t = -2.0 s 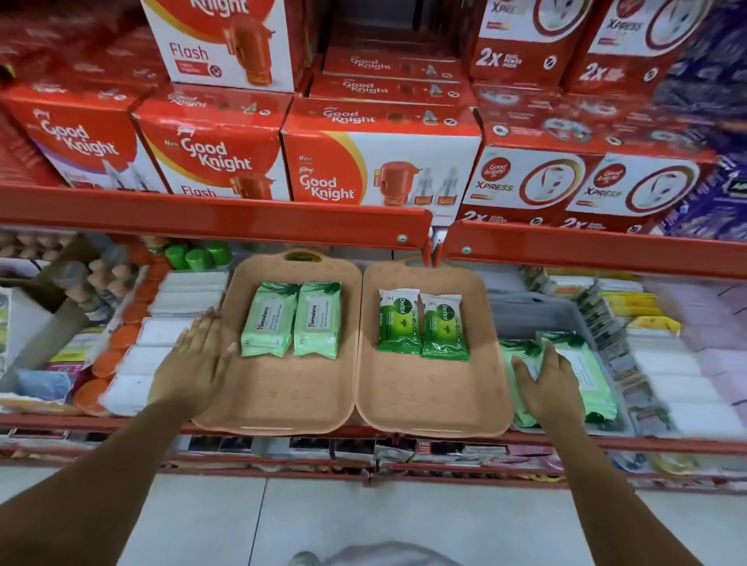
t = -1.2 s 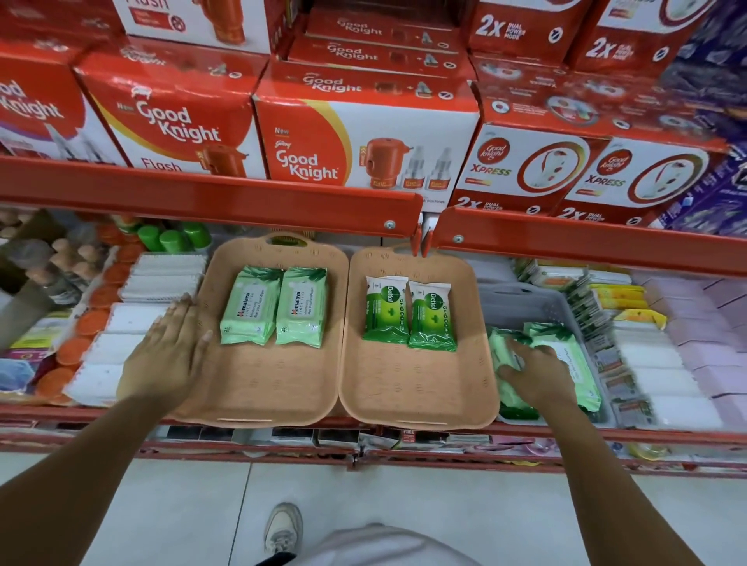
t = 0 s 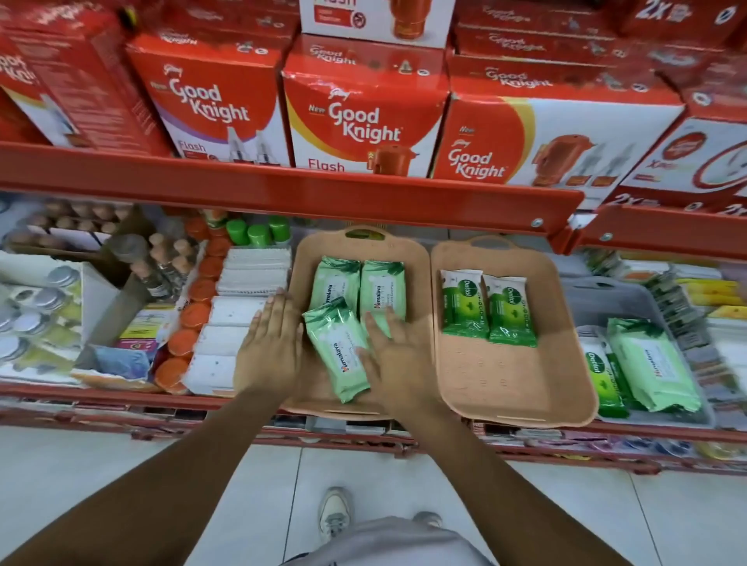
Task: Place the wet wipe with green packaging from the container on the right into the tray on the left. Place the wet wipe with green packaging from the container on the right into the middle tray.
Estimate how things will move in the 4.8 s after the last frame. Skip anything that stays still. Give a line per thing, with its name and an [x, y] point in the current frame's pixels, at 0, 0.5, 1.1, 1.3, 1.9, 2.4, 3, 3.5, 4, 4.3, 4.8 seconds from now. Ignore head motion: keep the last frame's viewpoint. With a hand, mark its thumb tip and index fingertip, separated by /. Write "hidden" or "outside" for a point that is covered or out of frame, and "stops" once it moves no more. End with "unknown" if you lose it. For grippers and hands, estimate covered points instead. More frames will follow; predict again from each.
light green Himalaya wipes pack: [654, 365] [652, 358] [619, 350] [614, 340] [382, 293] [378, 317] [385, 320] stops
green and white Dettol wipes pack: [601, 376] [601, 376] [601, 376] [601, 376] [601, 376] [601, 376] [601, 373] [600, 369] [594, 368] [594, 369] [615, 358]
right hand: [361, 343]/[368, 304] [616, 353]/[644, 332] [604, 367]/[632, 338] [604, 356]/[630, 330] [384, 312]/[393, 275] [382, 324]/[389, 292] [586, 363]/[596, 345] [594, 364]/[597, 340] [592, 382]/[589, 350] [590, 379]/[590, 346] [607, 364]/[614, 338]

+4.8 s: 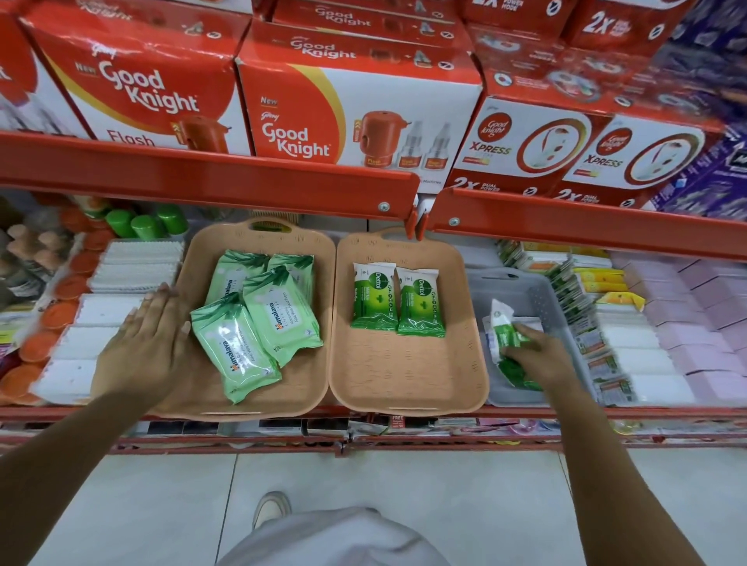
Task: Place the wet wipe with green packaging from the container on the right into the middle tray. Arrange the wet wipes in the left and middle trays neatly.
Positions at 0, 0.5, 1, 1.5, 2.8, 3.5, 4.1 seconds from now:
light green Himalaya wipes pack: [235, 348] [235, 348] [235, 348] [235, 348] [235, 348] [234, 338] [220, 347]
light green Himalaya wipes pack: [281, 314] [281, 314] [281, 314] [281, 314] [281, 314] [273, 317] [275, 346]
green and white Dettol wipes pack: [510, 344] [373, 325] [371, 339] stops
green and white Dettol wipes pack: [533, 338] [533, 338] [533, 338] [526, 344] [418, 335] [409, 341] [409, 341]
left hand: [182, 325]/[171, 296] [185, 325]/[173, 297] [182, 325]/[173, 299] [184, 325]/[172, 297] [182, 328]/[173, 300] [241, 320]/[222, 295] [242, 345]/[227, 306]
right hand: [502, 350]/[511, 326] [376, 335]/[376, 303] [377, 330]/[391, 311] [522, 352]/[534, 341] [402, 341]/[417, 322] [262, 316]/[267, 283] [249, 351]/[270, 307]

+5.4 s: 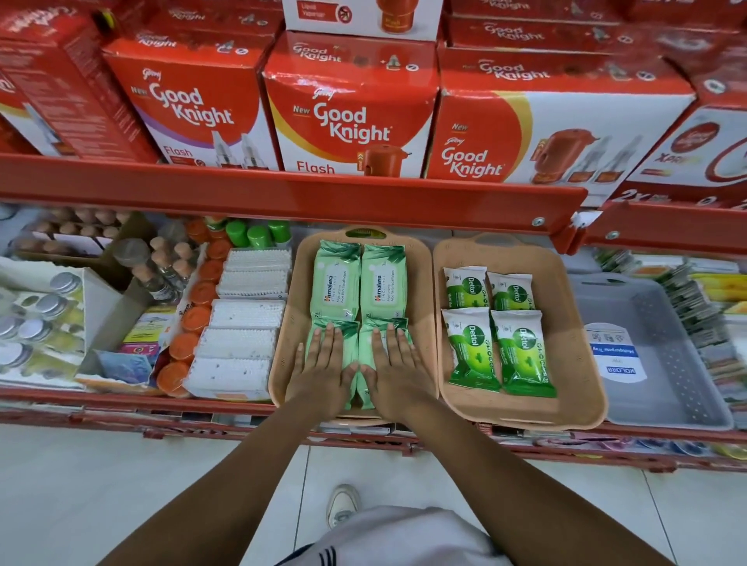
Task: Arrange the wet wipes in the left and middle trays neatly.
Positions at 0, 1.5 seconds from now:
green and white Dettol wipes pack: [524, 352] [537, 365]
left hand: [353, 358]/[333, 326] [502, 363]/[481, 329]
right hand: [363, 355]/[379, 325] [516, 371]/[518, 334]

